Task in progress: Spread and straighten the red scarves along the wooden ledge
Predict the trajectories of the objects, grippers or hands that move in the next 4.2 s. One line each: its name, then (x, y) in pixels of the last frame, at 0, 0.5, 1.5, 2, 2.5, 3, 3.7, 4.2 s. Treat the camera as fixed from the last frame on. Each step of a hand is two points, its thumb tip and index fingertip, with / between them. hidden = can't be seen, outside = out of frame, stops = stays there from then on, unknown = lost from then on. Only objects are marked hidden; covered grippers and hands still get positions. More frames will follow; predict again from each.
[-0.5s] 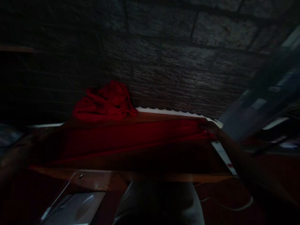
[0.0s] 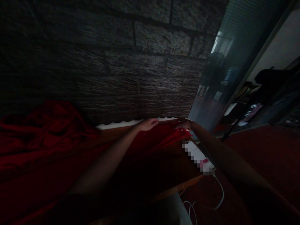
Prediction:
long red fringed scarf: (87, 159) (145, 142) (142, 138) (139, 138) (140, 142) (141, 141) (123, 146) (123, 146)
left hand: (157, 124)/(158, 126) (170, 124)/(167, 124) (157, 131)/(158, 130) (162, 128)/(164, 125) (170, 121)/(170, 120) (172, 118)/(172, 115) (175, 121)/(174, 117) (171, 127)/(167, 120)
right hand: (173, 129)/(172, 125) (179, 133)/(180, 134) (171, 140)/(165, 138) (175, 130)/(171, 131) (179, 125)/(178, 126) (179, 123)/(180, 125) (184, 133)/(184, 134) (184, 120)/(184, 121)

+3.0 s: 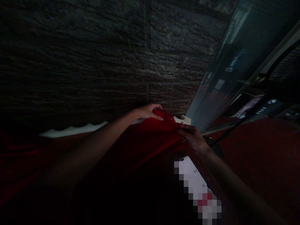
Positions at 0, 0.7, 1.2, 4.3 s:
long red fringed scarf: (108, 164) (83, 168) (79, 171) (88, 173)
left hand: (162, 123)/(162, 116) (167, 123)/(167, 117) (160, 133)/(156, 122) (170, 152)/(164, 134)
right hand: (172, 132)/(173, 133) (179, 143)/(178, 143) (179, 128)/(179, 127) (180, 139)/(183, 144)

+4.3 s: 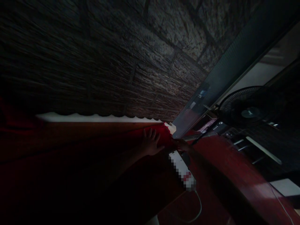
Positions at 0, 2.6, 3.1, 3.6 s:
right hand: (170, 139)/(171, 143) (119, 149)/(124, 136) stops

